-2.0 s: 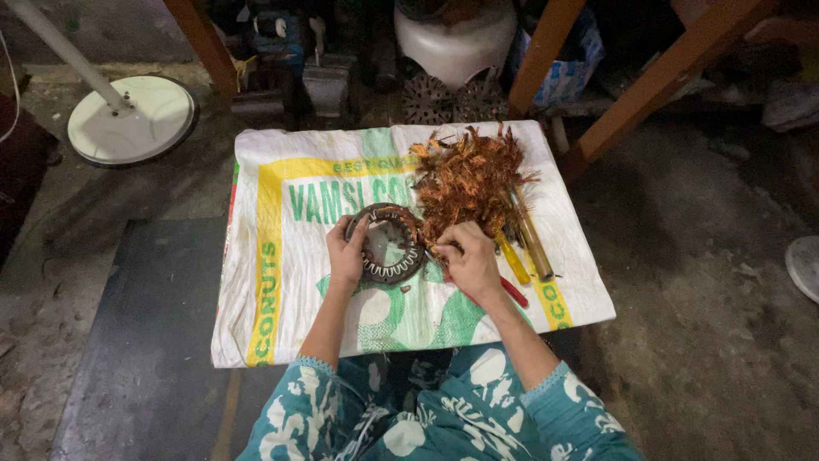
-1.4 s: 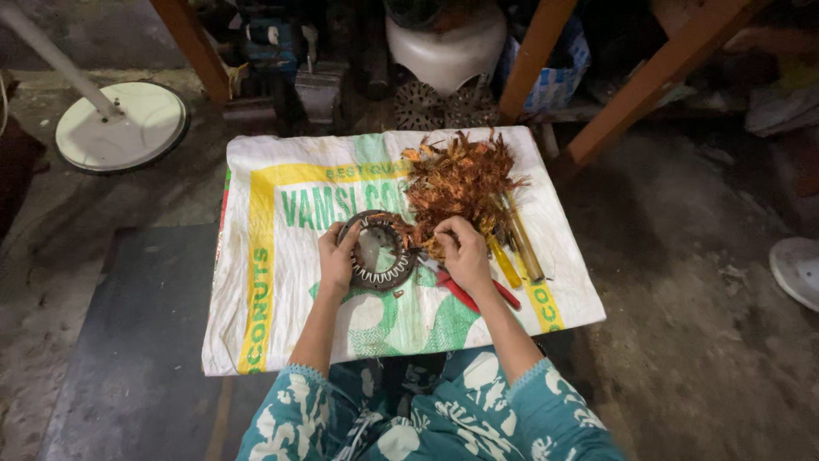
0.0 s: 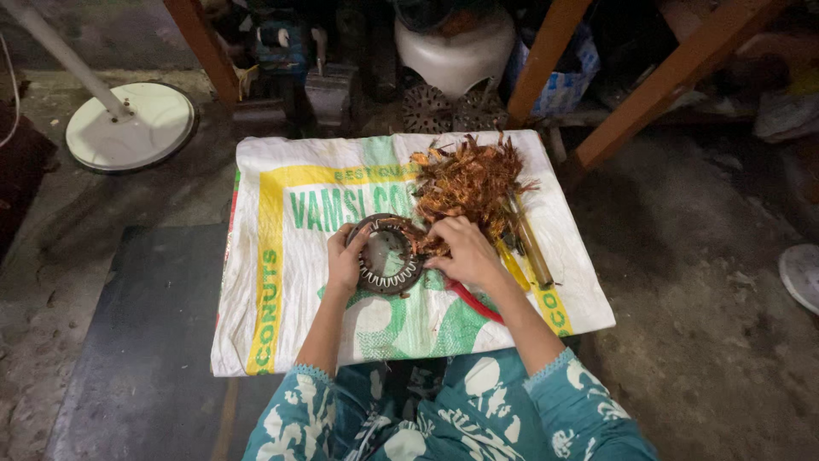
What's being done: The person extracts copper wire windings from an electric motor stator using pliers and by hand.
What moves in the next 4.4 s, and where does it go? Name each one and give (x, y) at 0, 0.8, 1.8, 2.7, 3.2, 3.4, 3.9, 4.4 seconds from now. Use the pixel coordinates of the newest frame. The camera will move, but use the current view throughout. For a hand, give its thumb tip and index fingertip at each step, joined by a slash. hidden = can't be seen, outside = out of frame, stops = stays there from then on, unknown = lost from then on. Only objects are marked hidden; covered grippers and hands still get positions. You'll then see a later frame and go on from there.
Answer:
right hand: (426, 269)/(434, 241) (402, 241)/(411, 242) (387, 232)/(405, 236) (419, 230)/(429, 246) (390, 228)/(415, 226) (393, 228)/(411, 233) (400, 233)/(415, 245) (412, 222)/(428, 241)

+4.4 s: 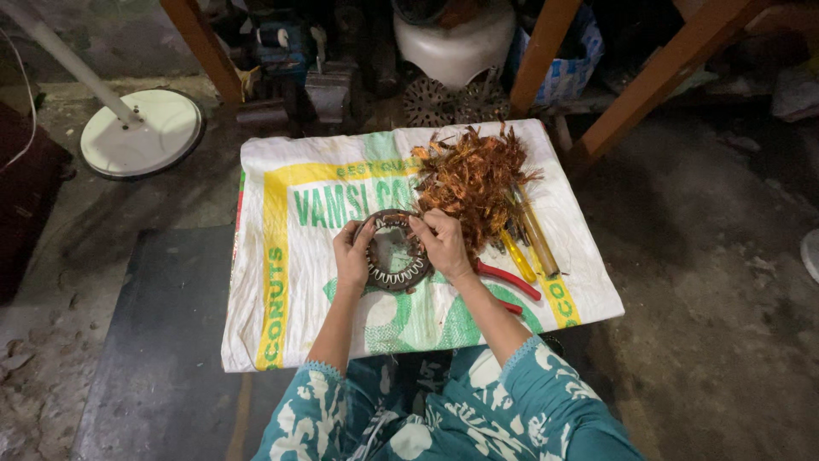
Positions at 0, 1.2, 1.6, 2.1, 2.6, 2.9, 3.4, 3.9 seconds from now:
right hand: (412, 218)/(429, 236) (402, 229)/(406, 235) (414, 224)/(417, 243) (407, 246)/(407, 248) (403, 241)/(403, 246) (399, 231)/(403, 236) (408, 251)/(408, 252) (404, 257)/(406, 254)

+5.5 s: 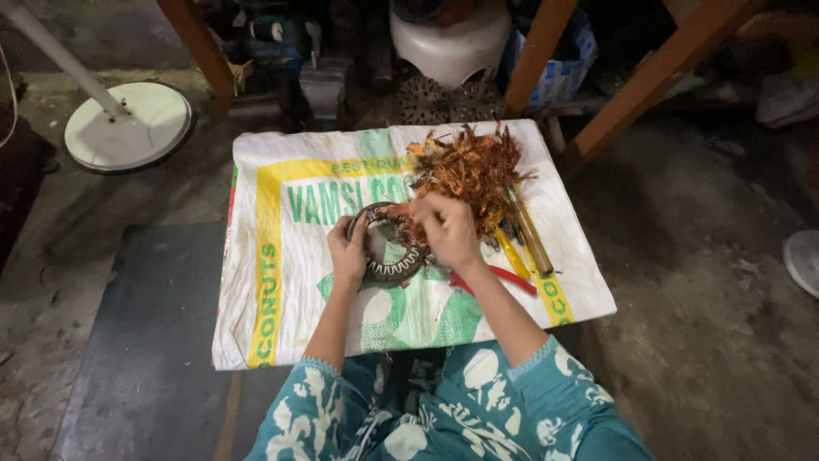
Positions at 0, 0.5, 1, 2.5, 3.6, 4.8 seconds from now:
left hand: (364, 218)/(366, 230) (355, 219)/(362, 230) (354, 218)/(362, 228) (361, 224)/(359, 222) (363, 233)/(356, 221) (354, 221)/(354, 212)
right hand: (419, 207)/(413, 219) (468, 194)/(432, 206) (540, 204)/(463, 180) (404, 240)/(418, 215) (420, 247)/(421, 220) (415, 249)/(419, 223)

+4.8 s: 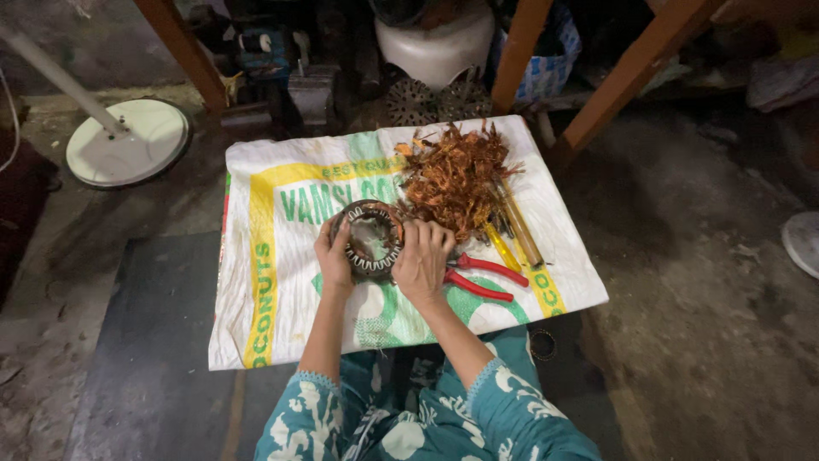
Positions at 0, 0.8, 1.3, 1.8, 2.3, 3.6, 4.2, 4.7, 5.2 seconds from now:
red-handled pliers: (477, 274) (477, 274) (477, 274) (477, 274) (451, 281) (450, 283) (431, 280) (428, 274) (420, 277)
right hand: (404, 248)/(407, 223) (413, 253)/(416, 233) (455, 215)/(452, 214) (441, 238)/(440, 220) (448, 299)/(461, 270) (479, 314)/(477, 298) (451, 300)/(454, 284) (439, 305)/(443, 286) (443, 292)/(449, 293)

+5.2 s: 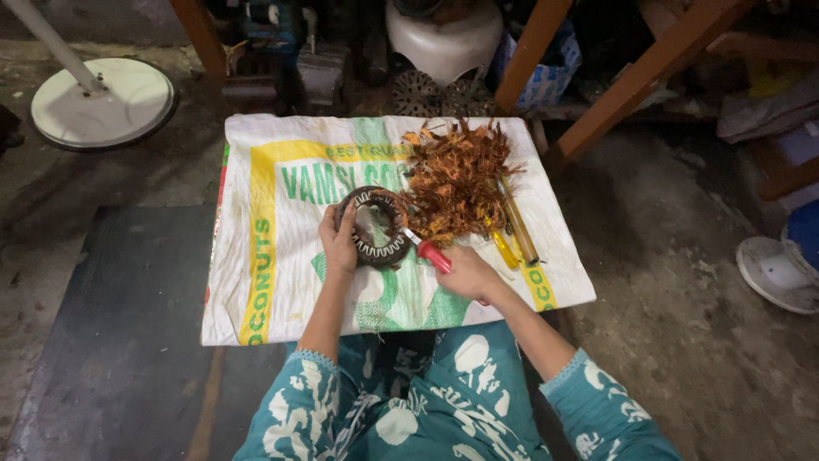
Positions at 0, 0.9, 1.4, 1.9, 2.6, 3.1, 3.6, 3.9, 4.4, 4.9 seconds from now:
red-handled pliers: (435, 256) (434, 221) (446, 241) (430, 237) (421, 232) (436, 231) (463, 222) (452, 218) (439, 245) (437, 246)
right hand: (445, 277)/(450, 278) (443, 222)/(429, 217) (450, 266)/(436, 254) (435, 265)/(442, 249) (417, 252)/(431, 236) (444, 261)/(439, 253) (463, 241)/(452, 235) (439, 227)/(441, 230) (452, 267)/(463, 266) (453, 269)/(459, 263)

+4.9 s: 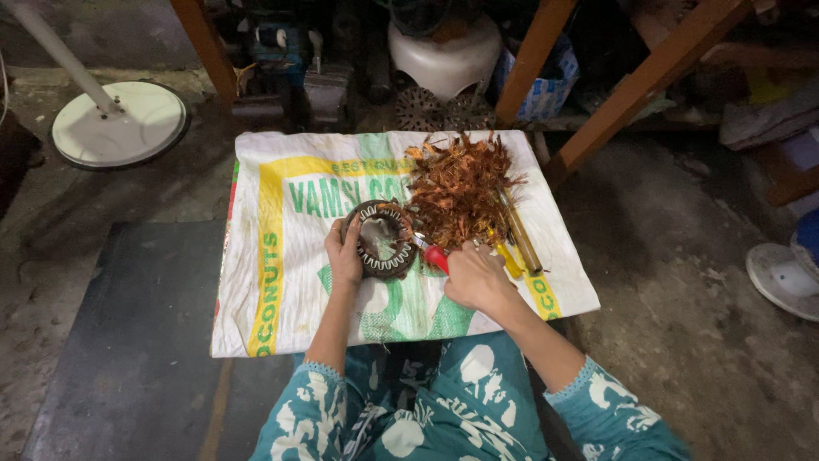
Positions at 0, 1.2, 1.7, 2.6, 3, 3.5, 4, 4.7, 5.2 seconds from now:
red-handled pliers: (439, 259) (447, 252) (442, 251) (443, 247) (442, 255) (428, 261) (459, 237) (447, 218) (436, 220)
left hand: (355, 221)/(359, 220) (352, 218)/(360, 216) (354, 204)/(356, 211) (366, 214)/(365, 216) (366, 215)/(367, 217) (367, 214)/(365, 216) stops
right hand: (456, 282)/(461, 276) (459, 279)/(457, 275) (457, 273)/(458, 268) (471, 267)/(472, 265) (452, 280)/(475, 274) (447, 276)/(449, 271) (477, 256)/(476, 244) (457, 241)/(457, 216) (452, 243)/(457, 225)

